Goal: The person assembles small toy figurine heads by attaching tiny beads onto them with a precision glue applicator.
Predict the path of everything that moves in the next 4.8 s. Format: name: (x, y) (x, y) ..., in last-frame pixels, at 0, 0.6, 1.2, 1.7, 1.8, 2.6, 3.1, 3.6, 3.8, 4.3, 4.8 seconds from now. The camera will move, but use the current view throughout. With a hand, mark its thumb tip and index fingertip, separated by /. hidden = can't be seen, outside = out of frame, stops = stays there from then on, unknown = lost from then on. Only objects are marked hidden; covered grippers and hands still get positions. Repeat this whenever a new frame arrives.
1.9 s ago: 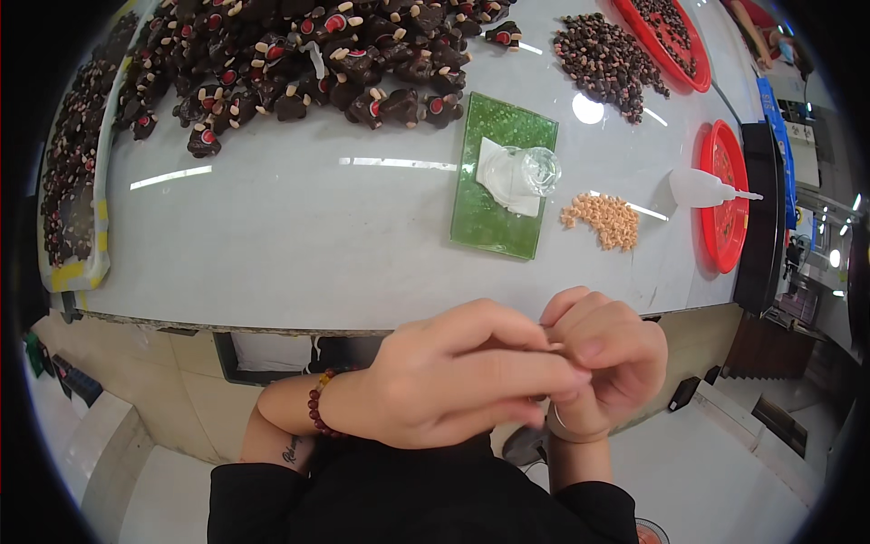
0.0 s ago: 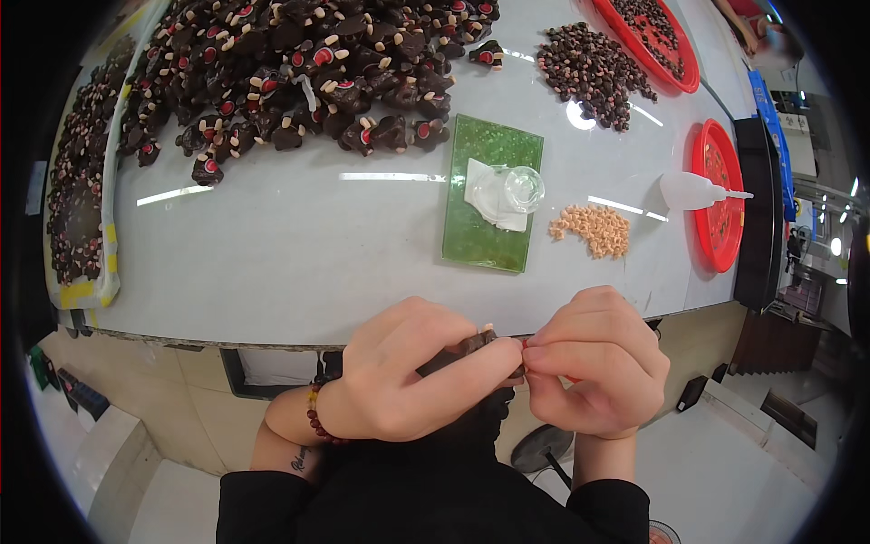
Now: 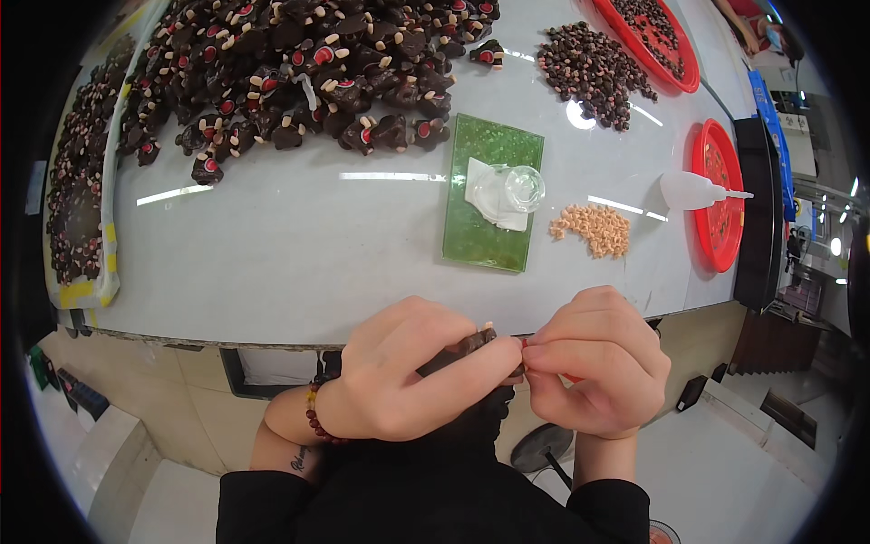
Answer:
dark brown toy figurine: (476, 347) (439, 345) (495, 366) (494, 380) (494, 381) hidden hidden hidden hidden hidden hidden
dark brown toy figurine: (207, 170) (207, 170) (207, 170) (207, 170) (207, 170) (211, 178) (377, 416) (452, 377) (442, 373) (468, 345) (484, 369)
small dark brown bead: hidden (542, 197) (514, 407) (511, 382) (509, 382) hidden hidden hidden hidden hidden hidden
left hand: (498, 372)/(503, 349) (432, 371)/(441, 310) (489, 442)/(501, 336) (510, 401)/(512, 357) (511, 401)/(513, 359) (221, 187)/(218, 153) (375, 439)/(374, 390) (415, 389)/(448, 361) (400, 385)/(437, 350) (482, 360)/(497, 349) (504, 381)/(508, 373)
right hand: (530, 355)/(536, 348) (564, 214)/(567, 206) (525, 372)/(524, 398) (525, 370)/(522, 384) (523, 371)/(519, 385) (591, 285)/(597, 282) (575, 242)/(577, 233) (582, 247)/(591, 237) (572, 263)/(576, 252) (574, 287)/(577, 280) (498, 366)/(518, 374)

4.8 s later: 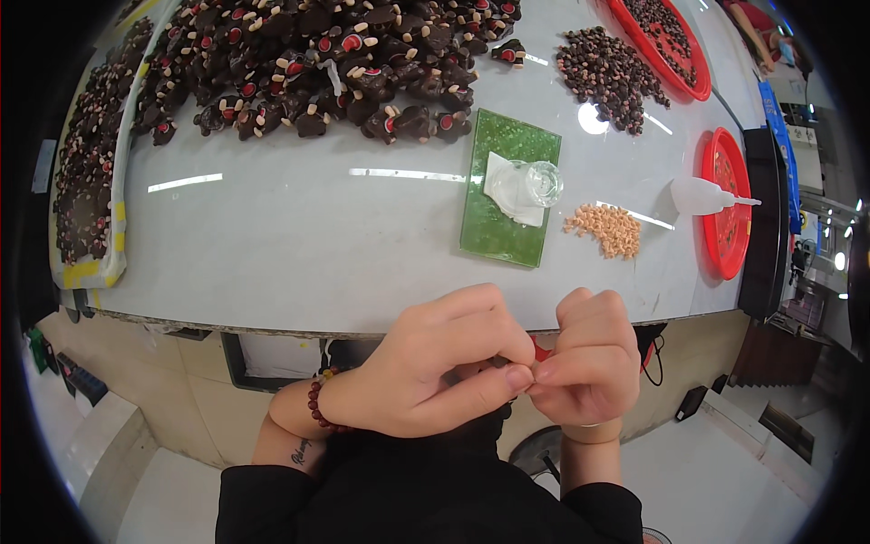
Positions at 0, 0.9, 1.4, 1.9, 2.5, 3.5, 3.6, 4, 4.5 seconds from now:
dark brown toy figurine: (498, 363) (432, 332) (466, 331) (492, 341) (480, 319) (492, 355) (490, 358) (499, 356) (476, 349)
tiny beige bead: hidden (555, 203) (524, 357) (527, 348) (514, 326) hidden hidden hidden hidden
small dark brown bead: hidden hidden hidden hidden hidden hidden hidden (524, 360) (564, 191)
left hand: (517, 376)/(522, 368) (402, 336)/(453, 313) (428, 304)/(490, 314) (456, 316)/(514, 328) (448, 294)/(490, 303) (518, 372)/(518, 360) (519, 381)/(519, 373) (514, 369)/(513, 364) (479, 362)/(513, 342)
right hand: (511, 361)/(532, 368) (578, 204)/(580, 190) (498, 343)/(523, 344) (503, 339)/(532, 336) (656, 168)/(663, 156) (514, 362)/(529, 336) (512, 379)/(525, 353) (522, 355)/(537, 343) (580, 207)/(585, 202)

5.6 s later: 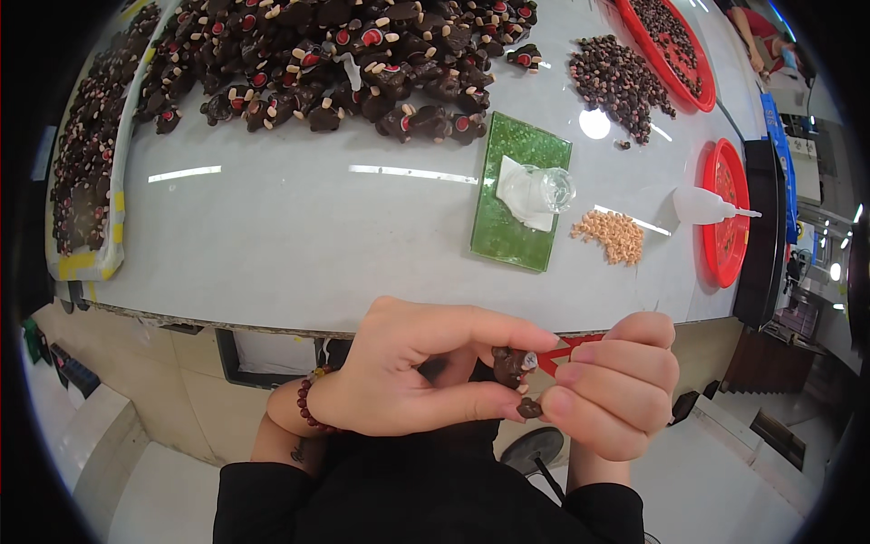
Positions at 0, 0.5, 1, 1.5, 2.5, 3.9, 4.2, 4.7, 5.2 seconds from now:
dark brown toy figurine: (167, 121) (167, 121) (167, 121) (164, 136) (498, 404) (512, 350) (521, 356) (526, 345) (504, 351)
small dark brown bead: (530, 407) (523, 369) hidden hidden hidden hidden hidden hidden hidden
tiny beige bead: hidden hidden hidden hidden (591, 238) (544, 364) (549, 357) (555, 353) (532, 361)
left hand: (505, 404)/(524, 338) (524, 399)/(537, 348) (220, 200)/(222, 158) (181, 141)/(168, 113) (485, 414)/(517, 396) (475, 325)/(523, 327) (494, 339)/(534, 333) (496, 307)/(541, 321) (479, 329)/(515, 340)
right hand: (531, 369)/(544, 398) (537, 358)/(534, 377) (551, 353)/(574, 367) (589, 330)/(612, 339) (602, 244)/(614, 235) (532, 351)/(552, 353) (526, 346)/(557, 344) (621, 275)/(631, 273) (637, 151)/(636, 137)

